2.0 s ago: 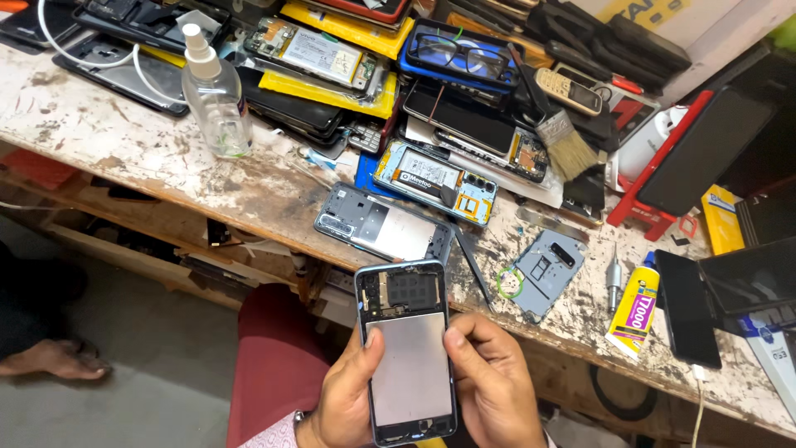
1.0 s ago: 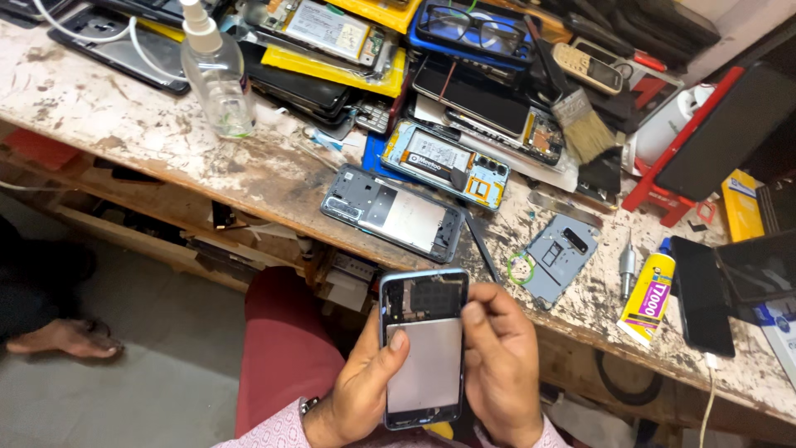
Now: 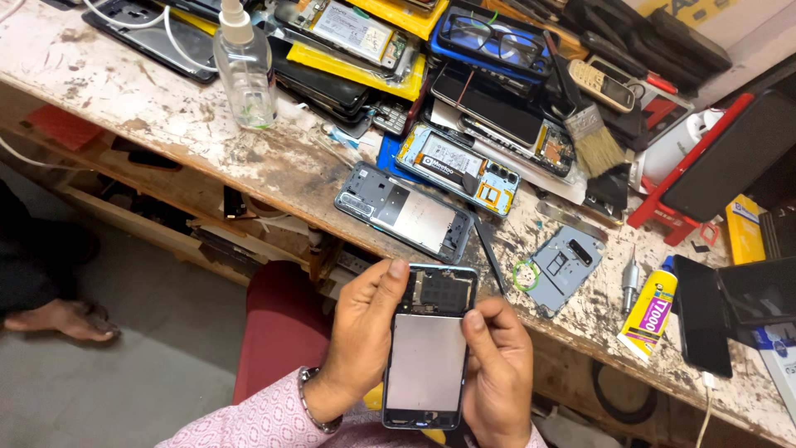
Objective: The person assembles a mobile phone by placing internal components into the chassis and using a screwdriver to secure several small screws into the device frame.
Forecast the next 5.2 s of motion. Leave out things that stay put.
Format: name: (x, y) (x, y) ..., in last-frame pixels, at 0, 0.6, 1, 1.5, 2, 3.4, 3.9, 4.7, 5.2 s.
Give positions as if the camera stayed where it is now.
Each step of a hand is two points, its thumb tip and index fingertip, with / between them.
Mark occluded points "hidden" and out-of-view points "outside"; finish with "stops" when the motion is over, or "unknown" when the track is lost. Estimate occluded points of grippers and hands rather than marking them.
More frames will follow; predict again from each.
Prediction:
open phone chassis with silver plate: (429, 347) (443, 341) (442, 341) (447, 326) (469, 312) (455, 267) (468, 264) (453, 295) (435, 300)
left hand: (398, 263)/(430, 288) (409, 304)/(434, 329) (412, 302)/(434, 329) (411, 286)/(438, 304) (432, 311)/(452, 321) (432, 331)/(445, 312) (443, 347)/(454, 305) (418, 310)/(435, 303) (423, 267)/(430, 245)
right hand: (474, 315)/(468, 317) (518, 284)/(493, 278) (510, 273)/(495, 272) (494, 307)/(481, 312) (519, 302)/(509, 305) (499, 338)/(490, 340) (513, 333)/(502, 338) (495, 364)/(490, 359) (476, 364)/(474, 362)

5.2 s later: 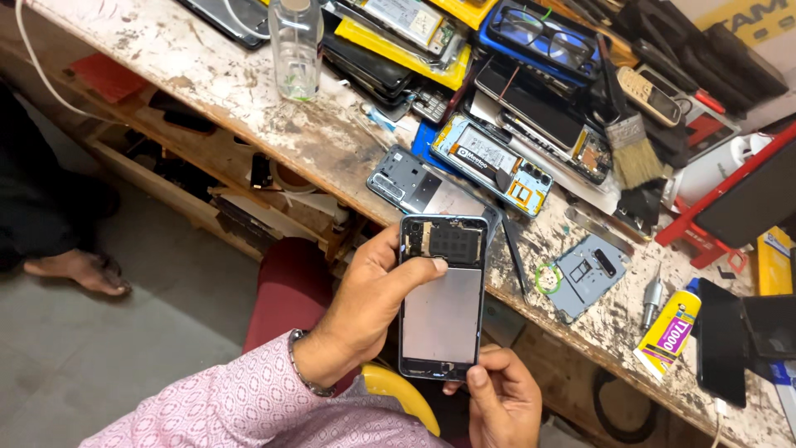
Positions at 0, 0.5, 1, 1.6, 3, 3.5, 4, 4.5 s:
open phone chassis with silver plate: (443, 299) (447, 298) (441, 297) (443, 292) (469, 309) (475, 313) (476, 317) (466, 317)
left hand: (438, 262)/(448, 241) (432, 269)/(451, 253) (429, 269)/(446, 252) (413, 269)/(440, 270) (458, 288)/(480, 270) (469, 307)/(477, 277) (471, 318)/(481, 279) (462, 306)/(476, 261)
right hand: (475, 369)/(473, 367) (481, 367)/(479, 361) (478, 370)/(477, 362) (481, 367)/(479, 370) (602, 242)/(610, 237) (564, 321)/(533, 282) (532, 324)/(505, 283) (522, 332)/(526, 318)

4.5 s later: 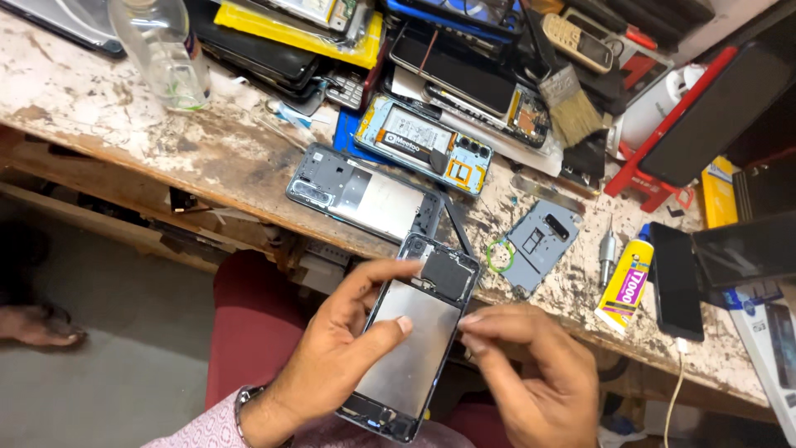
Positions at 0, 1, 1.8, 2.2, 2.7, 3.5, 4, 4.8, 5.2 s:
open phone chassis with silver plate: (410, 337) (407, 327) (421, 344) (424, 349) (421, 344) (411, 355) (418, 352) (488, 280) (489, 268)
small thin metal bracket: hidden (427, 319) (442, 308) (437, 310) (430, 310) hidden hidden hidden hidden
left hand: (404, 326)/(415, 269) (408, 313)/(412, 312) (415, 344)/(402, 251) (420, 350)/(410, 255) (418, 329)/(427, 291) (416, 312)/(415, 296) (424, 312)/(424, 294) (479, 249)/(485, 216) (487, 236)/(500, 214)
right hand: (476, 340)/(477, 326) (431, 338)/(452, 329) (458, 321)/(470, 311) (454, 322)/(460, 311) (447, 326)/(455, 312) (439, 320)/(456, 275) (441, 323)/(465, 267) (534, 310)/(547, 299) (620, 250)/(633, 244)

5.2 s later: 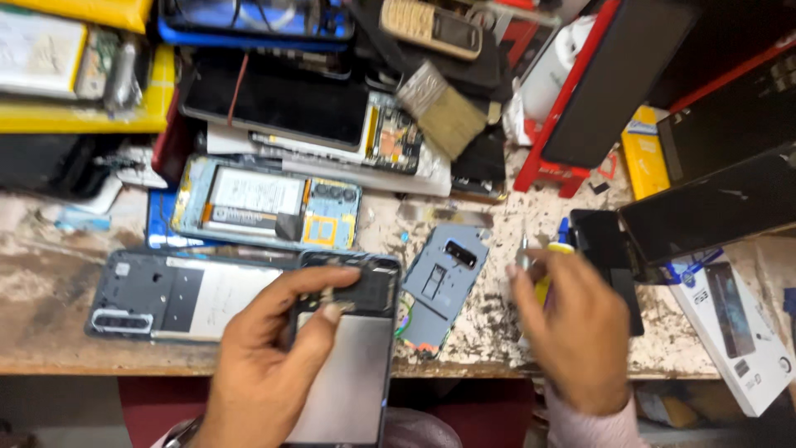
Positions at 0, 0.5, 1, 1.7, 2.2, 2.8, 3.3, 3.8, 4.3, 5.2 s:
open phone chassis with silver plate: (342, 358) (361, 372) (366, 377) (367, 377) (364, 374) (366, 375) (364, 374) (361, 377) (362, 376) (352, 382)
silver precision screwdriver: (522, 258) (527, 219) (565, 289) (514, 274) (525, 296) (474, 310) (462, 318) (461, 325) (462, 331) (457, 338)
left hand: (334, 312)/(349, 276) (355, 322)/(373, 294) (360, 325)/(379, 302) (368, 325)/(388, 301) (365, 323)/(389, 303) (371, 323)/(385, 309) (373, 323)/(377, 318) (371, 325)/(374, 318) (372, 326)/(378, 314) (362, 326)/(360, 300)
right hand: (515, 271)/(530, 258) (530, 240)/(523, 224) (552, 291)/(562, 273) (500, 279)/(547, 247) (514, 306)/(573, 274) (464, 319)/(527, 289) (452, 326)/(511, 298) (448, 335)/(504, 312) (447, 341)/(502, 325) (445, 350)/(492, 327)

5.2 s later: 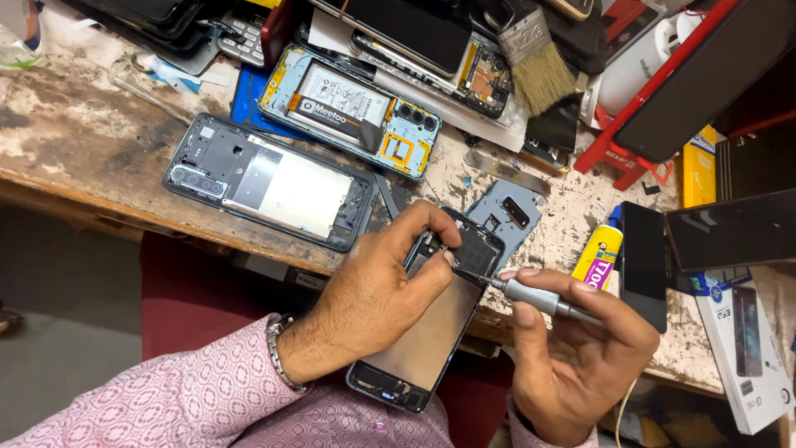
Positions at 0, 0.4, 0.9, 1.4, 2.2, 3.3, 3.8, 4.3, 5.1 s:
silver precision screwdriver: (534, 296) (532, 294) (528, 295) (527, 293) (525, 292) (516, 299) (515, 298) (496, 296) (495, 294)
left hand: (449, 260)/(449, 235) (446, 262)/(446, 241) (453, 260)/(450, 236) (448, 264)/(447, 240) (447, 267)/(447, 242) (446, 272)/(447, 252) (447, 268)/(448, 248) stops
right hand: (524, 304)/(588, 290) (523, 302)/(586, 288) (520, 301)/(579, 288) (520, 300)/(579, 288) (519, 298)/(574, 283) (506, 312)/(555, 296) (505, 307)/(557, 296) (489, 307)/(516, 294) (502, 325)/(513, 285)

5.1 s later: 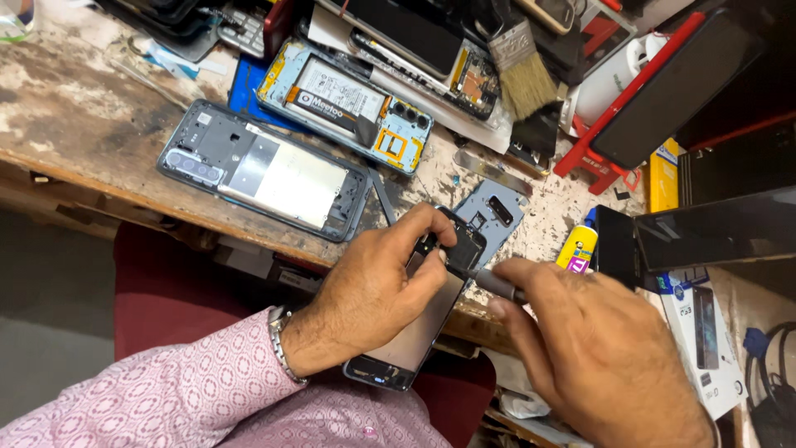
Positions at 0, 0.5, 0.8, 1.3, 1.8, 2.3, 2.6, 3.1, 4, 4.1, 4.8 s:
open phone chassis with silver plate: (415, 301) (415, 299) (415, 298) (420, 300) (428, 298) (446, 290) (473, 294) (451, 238) (458, 229) stops
silver precision screwdriver: (495, 284) (493, 284) (495, 284) (505, 282) (577, 300) (528, 361) (511, 347) (621, 294) (559, 283) (550, 280) (537, 289)
left hand: (443, 258)/(445, 236) (434, 260)/(440, 241) (436, 259)/(440, 240) (441, 251)/(443, 229) (429, 243)/(451, 233) (445, 260)/(461, 199) (474, 265)/(446, 160) (452, 265)/(463, 196) (477, 253)/(484, 232) (481, 255)/(485, 234) (470, 250)/(471, 241)
right hand: (501, 313)/(512, 276) (495, 311)/(508, 277) (482, 315)/(502, 273) (490, 294)/(513, 275) (585, 300)/(595, 285) (566, 374)/(541, 346) (545, 381)/(528, 344) (627, 298)/(642, 285) (549, 287)/(568, 284) (542, 283)/(563, 280) (528, 291)/(552, 282)

